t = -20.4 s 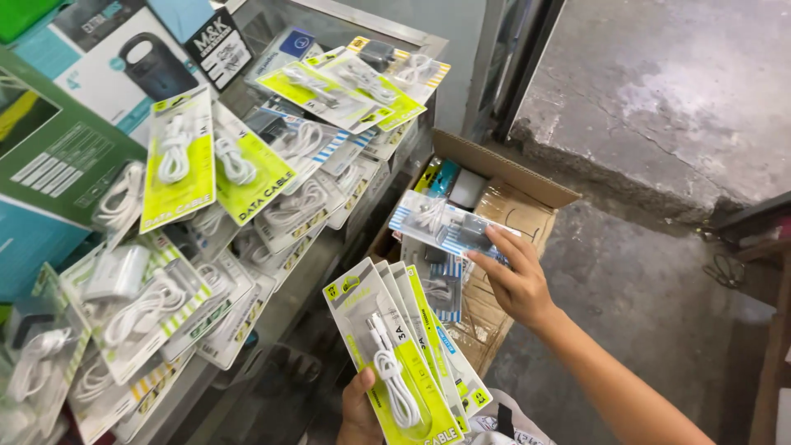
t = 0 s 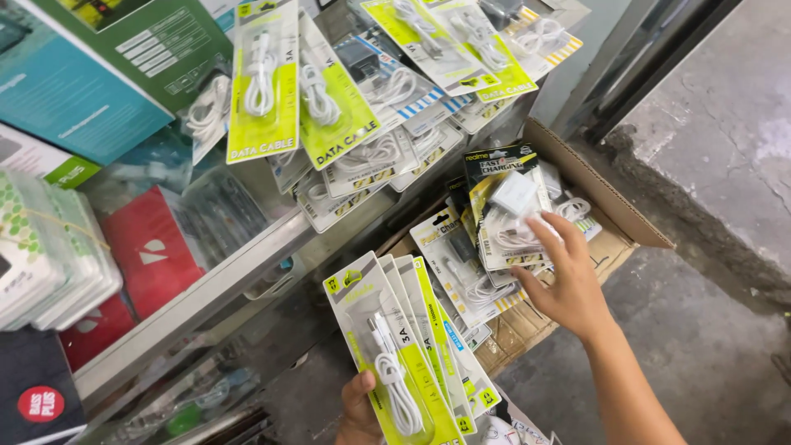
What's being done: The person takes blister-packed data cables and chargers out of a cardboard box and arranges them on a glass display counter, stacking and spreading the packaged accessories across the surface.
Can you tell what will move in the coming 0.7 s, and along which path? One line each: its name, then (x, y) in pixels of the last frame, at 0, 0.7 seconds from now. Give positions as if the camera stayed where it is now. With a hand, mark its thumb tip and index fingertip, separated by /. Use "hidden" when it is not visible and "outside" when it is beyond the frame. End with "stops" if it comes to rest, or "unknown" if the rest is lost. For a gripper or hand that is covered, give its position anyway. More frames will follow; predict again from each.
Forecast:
stack of lime-green data cable packs: (405, 356) (360, 385)
black-and-yellow blister pack with white fast charger: (509, 208) (438, 241)
left hand: (366, 371)/(414, 342) (321, 402)/(371, 362)
right hand: (513, 275)/(522, 227) (363, 353)/(347, 328)

